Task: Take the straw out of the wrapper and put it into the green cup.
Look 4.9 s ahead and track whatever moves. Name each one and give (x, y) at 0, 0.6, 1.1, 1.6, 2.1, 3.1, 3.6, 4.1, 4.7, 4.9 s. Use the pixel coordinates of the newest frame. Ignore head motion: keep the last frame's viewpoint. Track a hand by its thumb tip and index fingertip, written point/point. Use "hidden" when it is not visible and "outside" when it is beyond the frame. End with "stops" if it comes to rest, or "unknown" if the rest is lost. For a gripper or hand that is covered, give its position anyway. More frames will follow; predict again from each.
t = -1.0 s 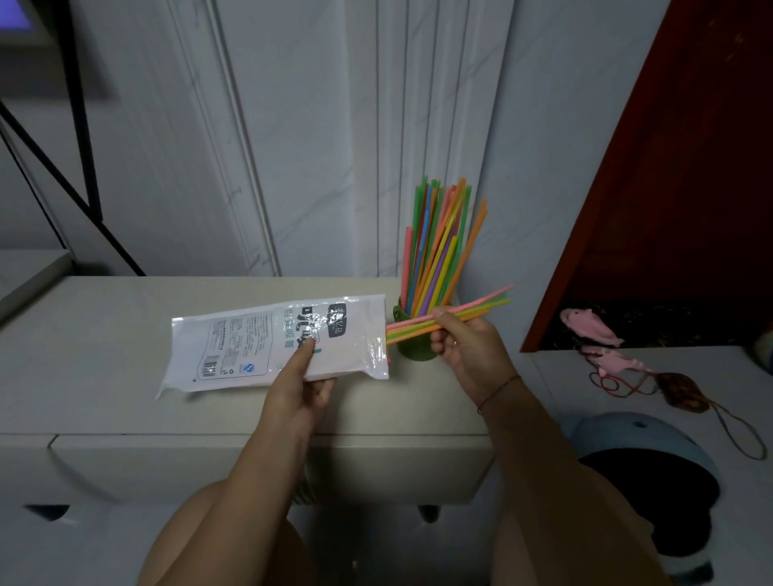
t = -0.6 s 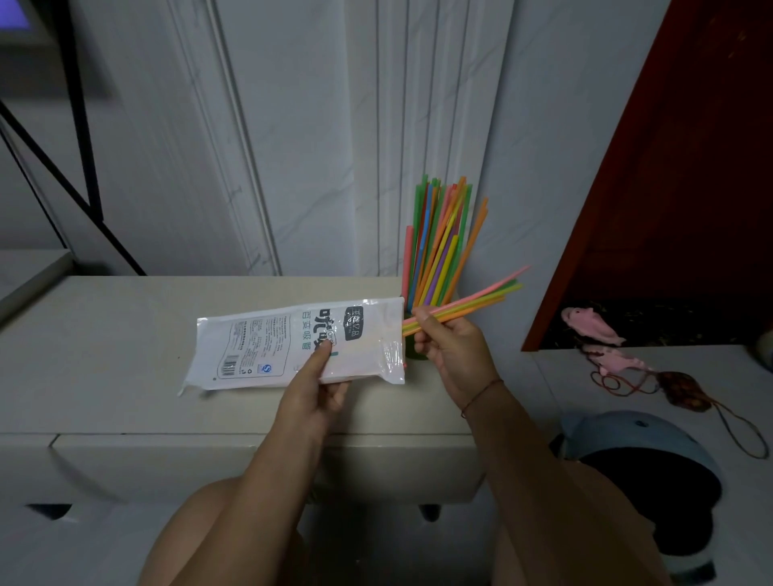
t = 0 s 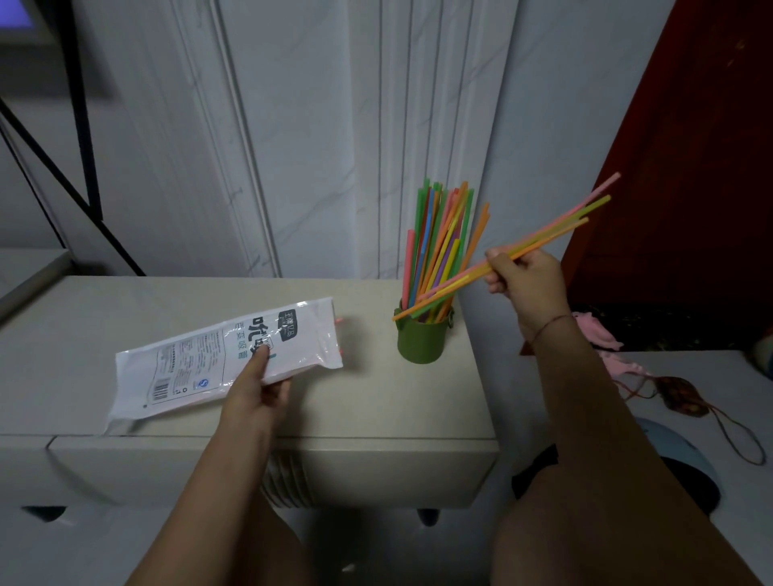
white plastic straw wrapper: (227, 360) (261, 348) (277, 345) (274, 337) (279, 289) (294, 334) (291, 352) (273, 353) (286, 348) (290, 350)
bunch of pink, green and orange straws: (505, 256) (475, 255) (455, 274) (470, 281) (470, 281) (470, 281) (470, 281) (470, 281) hidden hidden
thick coral-red straw: hidden hidden hidden hidden (408, 382) (420, 339) (433, 338) (505, 275) (461, 267) (456, 275)
left hand: (276, 345)/(266, 342) (305, 339)/(295, 337) (315, 341)/(306, 336) (317, 334)/(308, 329) (343, 319)/(328, 302) (325, 339)/(319, 331) (326, 349)/(317, 345) (305, 348)/(296, 347) (316, 342)/(308, 337) (320, 343)/(311, 339)
right hand: (492, 250)/(488, 254) (457, 262)/(456, 267) (444, 291)/(451, 285) (440, 307)/(439, 319) (406, 334)/(388, 331) (421, 336)/(417, 330) (433, 329)/(426, 330) (486, 272)/(476, 276) (447, 278)/(443, 283) (437, 288)/(434, 296)

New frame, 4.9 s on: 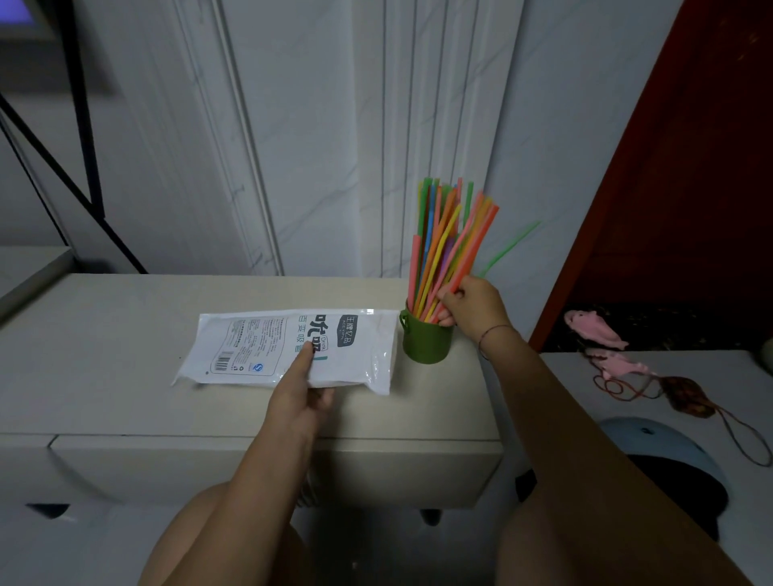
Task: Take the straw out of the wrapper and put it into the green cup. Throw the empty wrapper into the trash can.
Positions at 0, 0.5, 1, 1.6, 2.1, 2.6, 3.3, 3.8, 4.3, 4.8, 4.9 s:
white plastic straw wrapper: (292, 349) (295, 349) (301, 341) (386, 361) (395, 369) (392, 394) (437, 377) (619, 409) (689, 540) (665, 518) (657, 507)
thick coral-red straw: (460, 274) (466, 271) (476, 280) stops
left hand: (322, 342)/(313, 338) (320, 342)/(315, 339) (332, 343)/(323, 333) (355, 354)/(366, 356) (350, 356)/(363, 353) (338, 332)/(372, 355) (418, 393)/(418, 382) (563, 390)/(566, 392) (639, 421)/(634, 421) (649, 433)/(643, 430) (644, 430)/(638, 426)
right hand: (441, 288)/(438, 295) (456, 281)/(460, 296) (433, 309)/(428, 331) (413, 347)/(403, 342) (428, 334)/(412, 326) (445, 334)/(428, 339) (467, 364)/(456, 359) (640, 414)/(626, 401) (720, 548)/(707, 544) (691, 518)/(690, 522) (682, 511)/(676, 518)

